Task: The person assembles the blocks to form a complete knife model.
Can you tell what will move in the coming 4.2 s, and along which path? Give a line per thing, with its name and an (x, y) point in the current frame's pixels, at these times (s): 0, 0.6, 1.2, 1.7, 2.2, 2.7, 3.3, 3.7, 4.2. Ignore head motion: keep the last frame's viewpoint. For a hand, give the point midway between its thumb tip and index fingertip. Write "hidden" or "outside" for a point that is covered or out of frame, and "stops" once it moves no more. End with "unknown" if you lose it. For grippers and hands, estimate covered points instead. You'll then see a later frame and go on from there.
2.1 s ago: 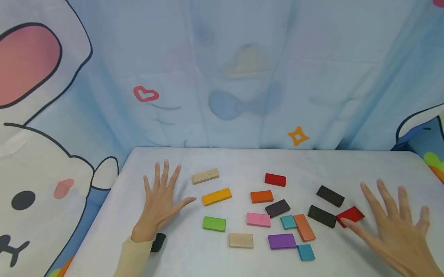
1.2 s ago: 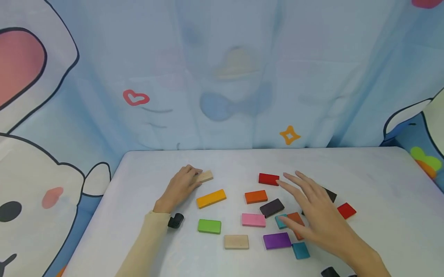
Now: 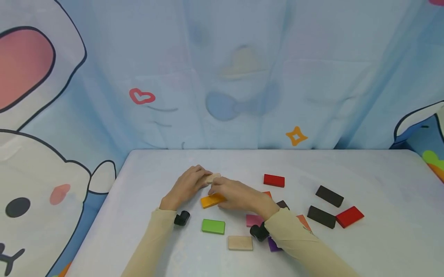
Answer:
long yellow block: (215, 199) (220, 201) (234, 181) stops
right hand: (227, 199) (230, 200) (244, 182) (245, 180) (243, 181) (243, 181) (260, 174) (278, 180) (281, 181)

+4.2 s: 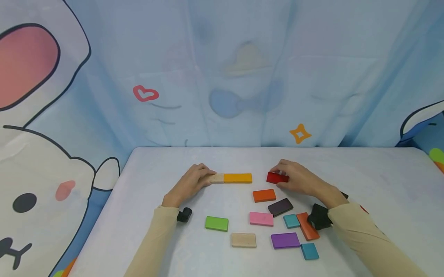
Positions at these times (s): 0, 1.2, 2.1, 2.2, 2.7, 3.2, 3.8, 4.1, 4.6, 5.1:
red block: (277, 178) (262, 178) stops
orange block: (264, 195) (264, 195) (264, 195) (264, 195) (264, 195) (264, 195) (263, 197) (269, 189) (288, 178) (285, 178)
right hand: (284, 179) (269, 178) (268, 177) (267, 175) (266, 185) (271, 196) (270, 197) (276, 190) (293, 179) (290, 180)

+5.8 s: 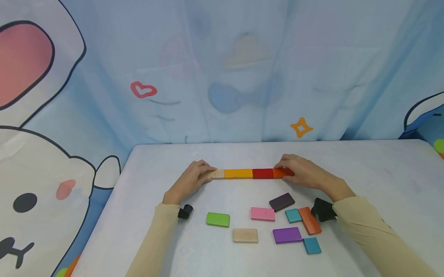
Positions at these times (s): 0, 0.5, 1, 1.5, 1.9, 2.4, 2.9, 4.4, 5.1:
dark brown block: (282, 202) (282, 202) (282, 202) (282, 203) (281, 203) (287, 200) (308, 180) (306, 173) (304, 173)
right hand: (289, 174) (285, 176) (280, 193) (285, 206) (285, 206) (290, 202) (310, 181) (308, 175) (308, 169)

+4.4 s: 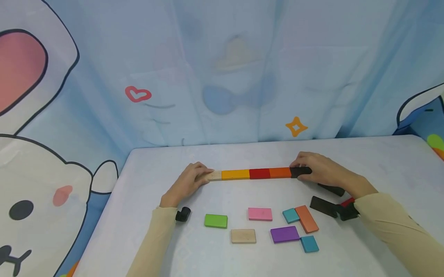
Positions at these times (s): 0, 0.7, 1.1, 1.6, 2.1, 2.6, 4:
black block: (324, 206) (324, 206) (324, 206) (323, 205) (323, 204) (298, 188) (261, 182)
right hand: (304, 173) (304, 168) (310, 187) (322, 205) (326, 205) (302, 189) (266, 182)

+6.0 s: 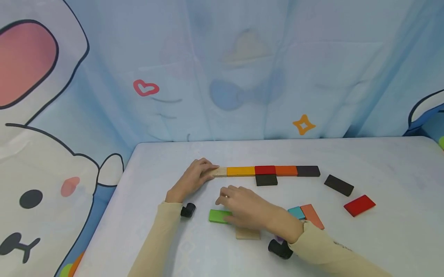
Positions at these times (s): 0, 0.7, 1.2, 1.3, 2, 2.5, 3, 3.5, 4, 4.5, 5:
green block: (220, 217) (220, 220) (234, 195) (239, 187) (243, 180) stops
right hand: (234, 209) (229, 217) (242, 196) (247, 188) (251, 180) (251, 181) (252, 181) (256, 178) (268, 191) (268, 212) (271, 211)

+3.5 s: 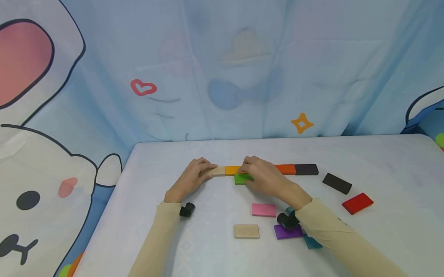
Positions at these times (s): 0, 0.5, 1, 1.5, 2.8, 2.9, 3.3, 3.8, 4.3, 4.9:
pink block: (264, 210) (264, 210) (263, 210) (265, 211) (265, 190) stops
right hand: (254, 177) (266, 189) (267, 211) (270, 210) (271, 190) (271, 190) (272, 190) (270, 188) (272, 187) (274, 188)

